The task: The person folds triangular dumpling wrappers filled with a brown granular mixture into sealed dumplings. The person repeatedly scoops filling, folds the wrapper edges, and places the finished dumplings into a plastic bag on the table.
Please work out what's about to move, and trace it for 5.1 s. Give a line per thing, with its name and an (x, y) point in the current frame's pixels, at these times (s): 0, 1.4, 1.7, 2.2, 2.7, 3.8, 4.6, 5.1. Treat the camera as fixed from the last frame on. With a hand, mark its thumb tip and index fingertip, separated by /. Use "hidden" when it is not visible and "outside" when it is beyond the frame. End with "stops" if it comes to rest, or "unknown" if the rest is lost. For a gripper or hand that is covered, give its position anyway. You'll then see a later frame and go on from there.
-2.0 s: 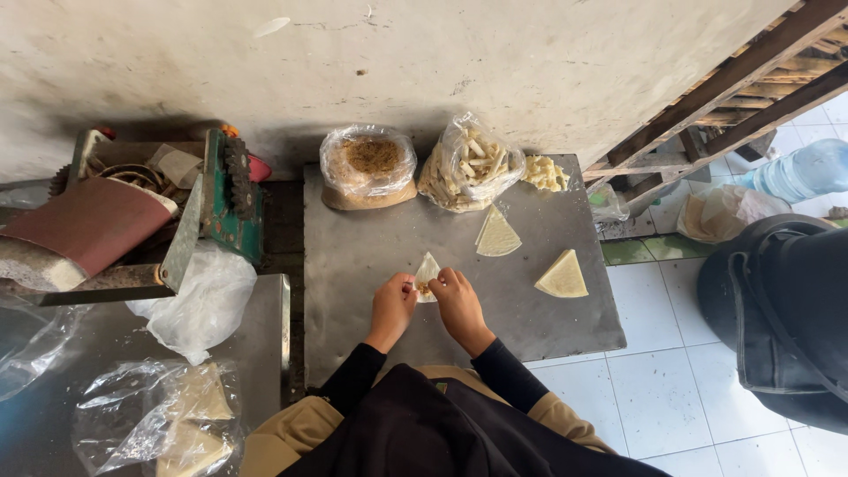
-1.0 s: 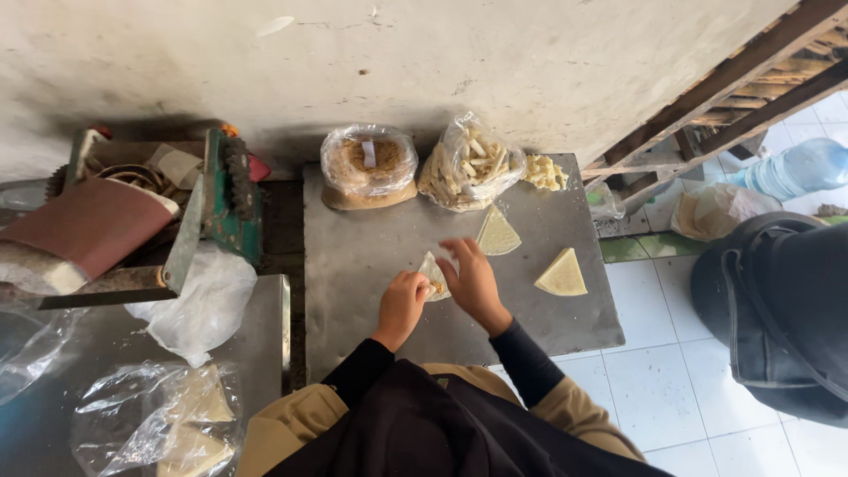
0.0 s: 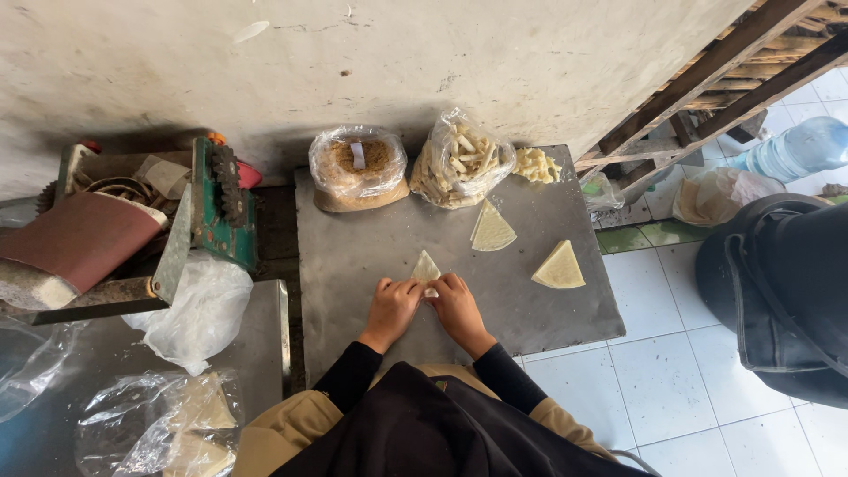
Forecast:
left hand: (422, 294)/(422, 288) (424, 277)/(418, 274) (422, 275)/(414, 276) (423, 274)/(420, 273) (425, 284)/(419, 279) (404, 252)/(397, 247) (450, 260)/(467, 239) (460, 257)/(469, 240)
right hand: (431, 301)/(430, 286) (431, 277)/(435, 271) (436, 270)/(437, 268) (433, 275)/(435, 270) (437, 279)/(437, 274) (475, 227)/(474, 223) (480, 252)/(484, 242) (492, 248)/(490, 245)

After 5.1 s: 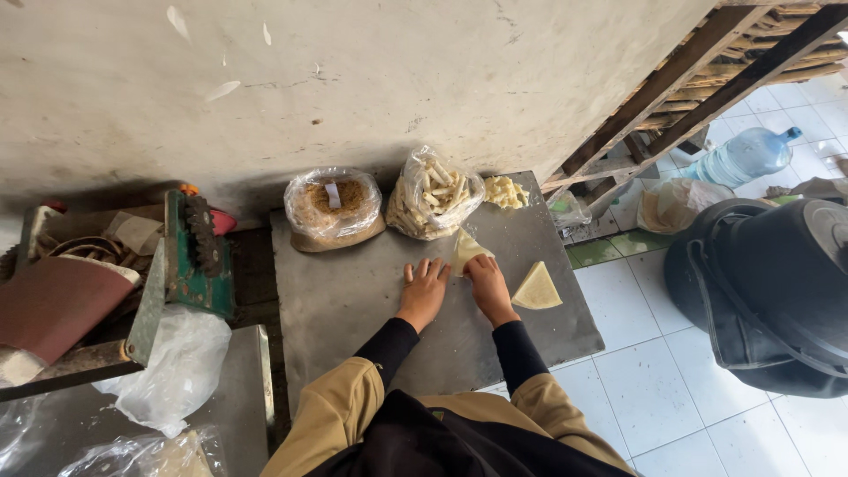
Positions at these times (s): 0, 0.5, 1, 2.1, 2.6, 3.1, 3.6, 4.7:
triangular dumpling wrapper: (470, 252) (484, 229) (420, 268) (394, 308) stops
small white scoop: (333, 195) (333, 195) (333, 195) (325, 193) (339, 180) (343, 197) hidden (360, 210)
left hand: (439, 285)/(447, 267) (439, 285)/(447, 264) (406, 277)/(425, 291) (392, 315)/(386, 310) (393, 317)/(389, 312) (392, 315)/(387, 310) (394, 314)/(388, 309) (389, 320)/(383, 314)
right hand: (469, 274)/(467, 271) (500, 215)/(502, 214) (432, 283)/(426, 281) (323, 200)/(340, 197) (346, 186)/(353, 181) (347, 186)/(353, 185) (349, 194)/(347, 187) (367, 211)/(370, 207)

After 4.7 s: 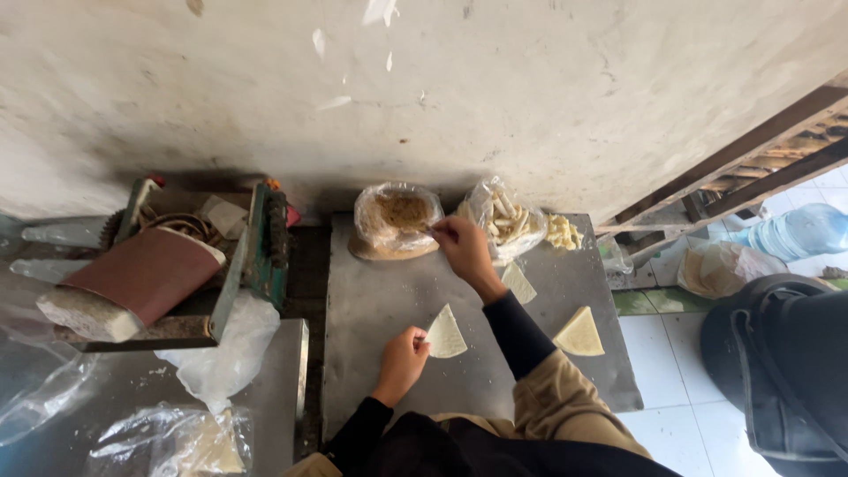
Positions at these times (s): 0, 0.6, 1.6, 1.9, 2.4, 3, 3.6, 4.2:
small white scoop: (424, 229) (437, 341) (401, 243) (388, 209) stops
left hand: (429, 343)/(424, 335) (429, 351)/(423, 341) (427, 343)/(427, 338) (441, 343)/(439, 339) (444, 349)/(440, 339) (444, 368)/(439, 352) (441, 341)/(433, 340) (437, 344)/(435, 343)
right hand: (434, 233)/(437, 229) (451, 344)/(446, 344) (423, 232)/(428, 214) (472, 339)/(477, 330) (462, 353)/(467, 345) (455, 355)/(452, 342) (443, 341)/(443, 338) (447, 346)/(451, 342)

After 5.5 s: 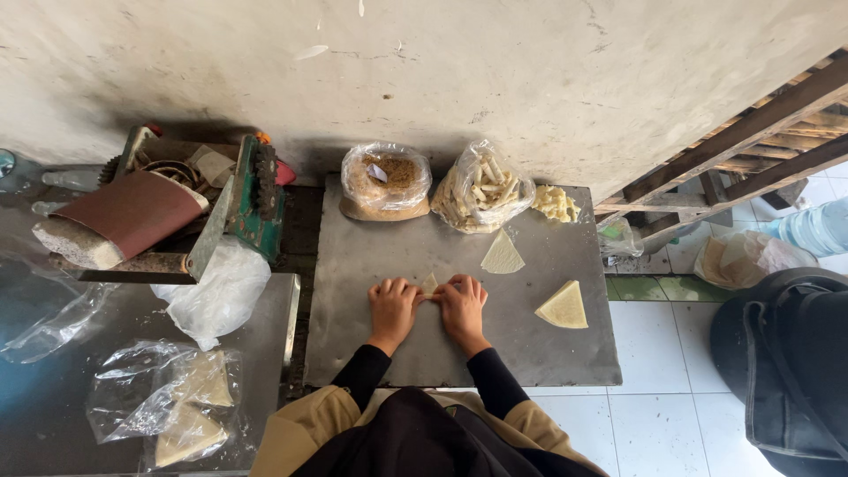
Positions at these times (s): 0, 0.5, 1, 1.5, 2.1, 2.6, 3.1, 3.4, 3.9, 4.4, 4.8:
triangular dumpling wrapper: (431, 289) (429, 285) (432, 319) (428, 303) hidden hidden hidden hidden hidden hidden hidden
triangular dumpling wrapper: (502, 254) (502, 254) (502, 254) (502, 254) (502, 254) (516, 251) (459, 276) (440, 291) stops
small white scoop: (376, 172) (376, 172) (376, 172) (376, 172) (376, 172) (376, 172) (376, 172) (376, 172) (379, 154) (387, 167) (385, 169)
left hand: (424, 294)/(419, 293) (423, 295)/(417, 293) (427, 328)/(418, 326) (422, 282)/(413, 269) (464, 288)/(460, 275) (504, 260)/(496, 256) (447, 282)/(443, 269) (424, 299)/(418, 288) (419, 292)/(414, 284) (421, 292)/(413, 286) (421, 294)/(415, 291)
right hand: (438, 296)/(438, 292) (437, 292)/(437, 289) (439, 326)/(442, 321) (432, 279)/(444, 273) (517, 198)/(522, 190) (523, 268)/(534, 260) (473, 280)/(478, 275) (411, 187)/(416, 182) (379, 162)/(388, 157) (396, 159)/(390, 161) (389, 167)/(384, 161)

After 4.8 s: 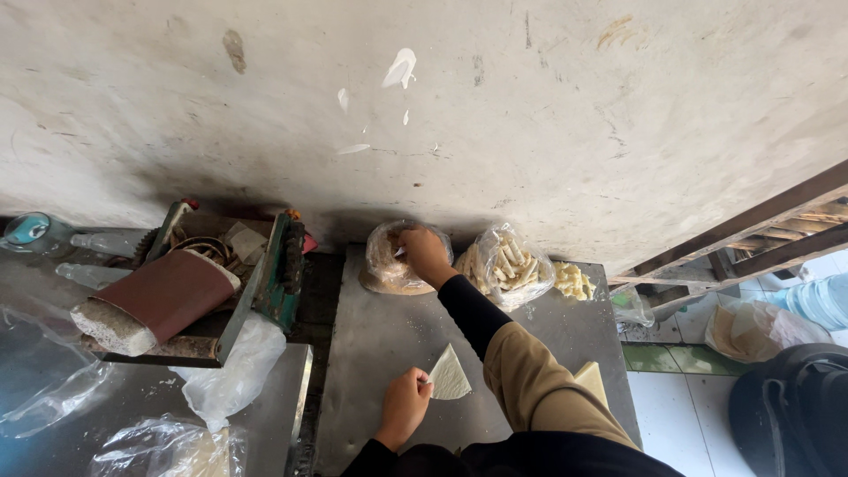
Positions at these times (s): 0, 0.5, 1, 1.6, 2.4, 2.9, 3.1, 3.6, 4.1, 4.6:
small white scoop: (400, 252) (409, 249) (445, 320) (437, 385) (441, 384) (404, 245) stops
right hand: (405, 253)/(401, 246) (417, 245)/(414, 242) (457, 326)/(457, 322) (452, 389)/(445, 385) (449, 384)/(444, 381) (416, 287)/(424, 259) (446, 360)/(450, 337) (457, 392)/(462, 388) (447, 397)/(445, 382) (442, 404)/(438, 386)

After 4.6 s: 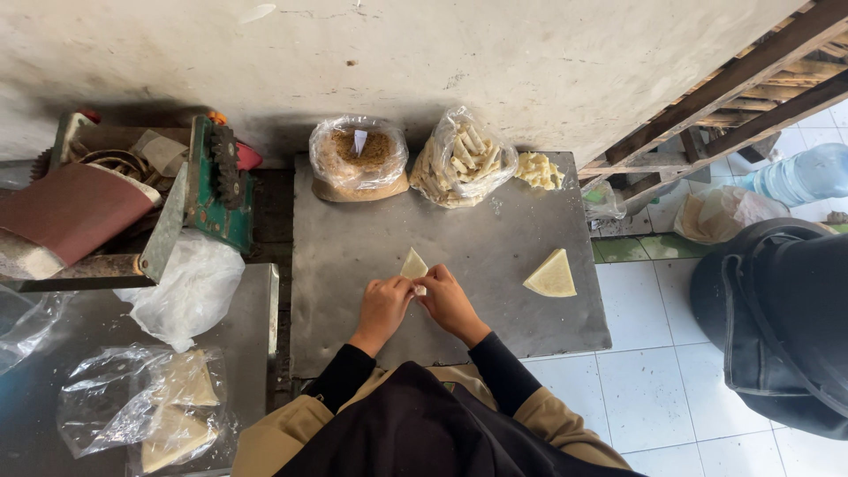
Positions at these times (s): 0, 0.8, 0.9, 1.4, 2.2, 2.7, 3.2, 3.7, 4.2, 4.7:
triangular dumpling wrapper: (415, 272) (413, 270) (414, 271) (414, 270) (415, 270) (415, 270) (415, 276) (412, 260) (410, 247) (426, 237)
left hand: (415, 290)/(410, 288) (410, 286)/(404, 283) (413, 290)/(404, 285) (410, 277)/(403, 275) (411, 280)/(406, 276) (410, 274)/(406, 273) (408, 280)/(401, 276) (395, 240)/(387, 233) (418, 254)/(414, 238) (429, 244)/(431, 235)
right hand: (419, 298)/(414, 282) (417, 283)/(422, 277) (421, 283)/(423, 278) (420, 277)/(422, 271) (423, 279)/(426, 273) (423, 274)/(424, 268) (425, 277)/(430, 274) (414, 255)/(421, 247) (425, 247)/(420, 253) (518, 222)/(518, 192)

